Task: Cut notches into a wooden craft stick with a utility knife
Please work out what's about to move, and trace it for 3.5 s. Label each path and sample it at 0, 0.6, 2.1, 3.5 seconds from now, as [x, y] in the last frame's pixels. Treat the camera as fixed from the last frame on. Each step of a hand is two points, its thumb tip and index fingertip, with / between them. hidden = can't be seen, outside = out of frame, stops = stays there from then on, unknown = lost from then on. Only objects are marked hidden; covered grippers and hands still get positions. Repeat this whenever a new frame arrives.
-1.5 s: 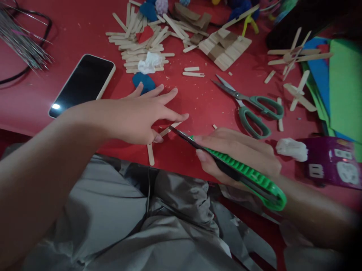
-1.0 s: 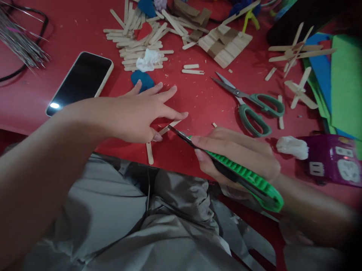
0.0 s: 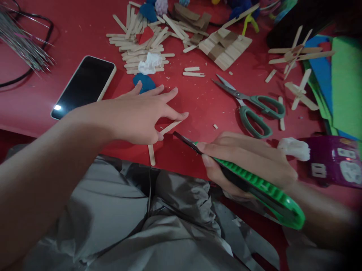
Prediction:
green utility knife: [240, 178] [252, 147] [264, 143] [197, 136]
wooden craft stick: [171, 126] [171, 125] [175, 121] [160, 115]
left hand: [161, 137]/[181, 122] [154, 135]/[183, 121] [152, 120]/[155, 127] [151, 118]/[156, 116]
right hand: [205, 157]/[190, 161] [215, 132]/[207, 130] [251, 135]/[252, 130] [194, 146]/[203, 134]

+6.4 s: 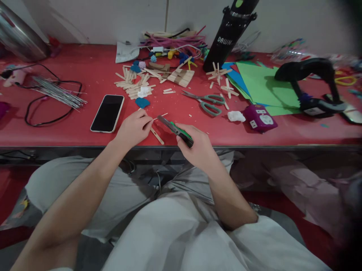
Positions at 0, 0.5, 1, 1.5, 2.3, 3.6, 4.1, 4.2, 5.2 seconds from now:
green utility knife: [178, 131] [174, 133] [175, 133] [173, 132] stops

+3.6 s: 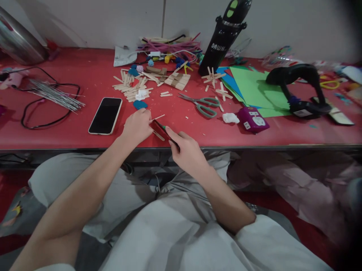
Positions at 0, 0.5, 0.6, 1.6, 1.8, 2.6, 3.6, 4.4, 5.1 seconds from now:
green utility knife: [169, 135] [170, 134] [170, 134] [170, 134] [169, 134] [167, 132] [168, 134] [167, 132] [179, 117]
wooden craft stick: [155, 119] [155, 119] [155, 119] [155, 119] [155, 119] [155, 119] [156, 119] [154, 118] [167, 120]
left hand: [146, 123]/[149, 124] [147, 122]/[149, 123] [147, 122]/[149, 123] [146, 123]/[149, 125] [147, 123]/[150, 125] [147, 123]/[150, 124] [147, 123]/[150, 123] [147, 121]/[149, 122] [152, 115]/[152, 119]

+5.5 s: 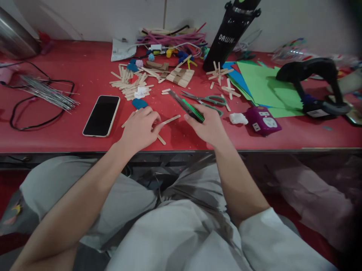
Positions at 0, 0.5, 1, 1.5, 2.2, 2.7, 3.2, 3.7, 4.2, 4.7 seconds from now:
green utility knife: [188, 108] [179, 103] [178, 103] [177, 104] [174, 106] [173, 111] [178, 104] [197, 117] [190, 114] [192, 114]
wooden craft stick: [169, 120] [169, 121] [169, 121] [169, 120] [166, 121] [164, 120] [167, 119] [169, 112] [169, 110] [172, 109]
left hand: [158, 123]/[156, 123] [156, 122]/[156, 124] [159, 122]/[157, 124] [156, 120]/[156, 125] [155, 119]/[155, 124] [156, 123]/[155, 126] [154, 121]/[155, 123] [163, 114]/[162, 117] [165, 114]/[161, 117] [164, 115]/[160, 120]
right hand: [185, 115]/[187, 111] [177, 110]/[181, 113] [176, 111]/[180, 114] [176, 111]/[177, 113] [174, 113]/[172, 112] [170, 119]/[169, 113] [175, 111]/[175, 110] [199, 121]/[197, 119] [191, 119]/[192, 116] [190, 115]/[183, 114]

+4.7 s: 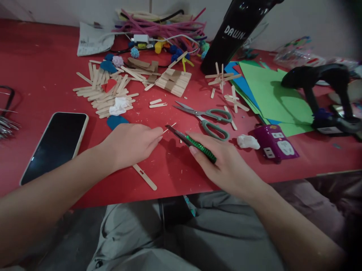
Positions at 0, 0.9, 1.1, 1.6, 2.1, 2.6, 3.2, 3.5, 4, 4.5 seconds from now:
green utility knife: [193, 144] [189, 147] [189, 146] [189, 148] [190, 147] [190, 149] [189, 149] [188, 149] [184, 148] [182, 147]
left hand: [154, 138]/[150, 142] [154, 137]/[150, 141] [153, 134]/[152, 138] [147, 138]/[154, 136] [147, 138]/[154, 137] [149, 139]/[153, 137] [148, 138]/[155, 135] [149, 137]/[155, 134] stops
right hand: [191, 147]/[180, 142] [188, 149]/[177, 142] [189, 149]/[177, 141] [189, 150]/[177, 145] [189, 150]/[179, 143] [191, 152]/[180, 141] [190, 153]/[178, 139] [189, 153]/[177, 137] stops

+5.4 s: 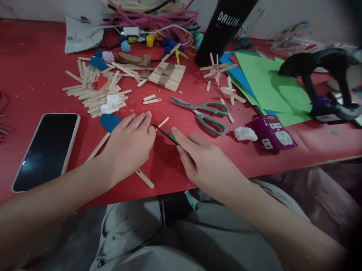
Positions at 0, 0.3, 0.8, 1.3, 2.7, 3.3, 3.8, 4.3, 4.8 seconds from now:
right hand: [183, 148]/[170, 131] [187, 152]/[174, 134] [190, 153]/[176, 135] [183, 146]/[172, 133] [182, 148]/[172, 135] stops

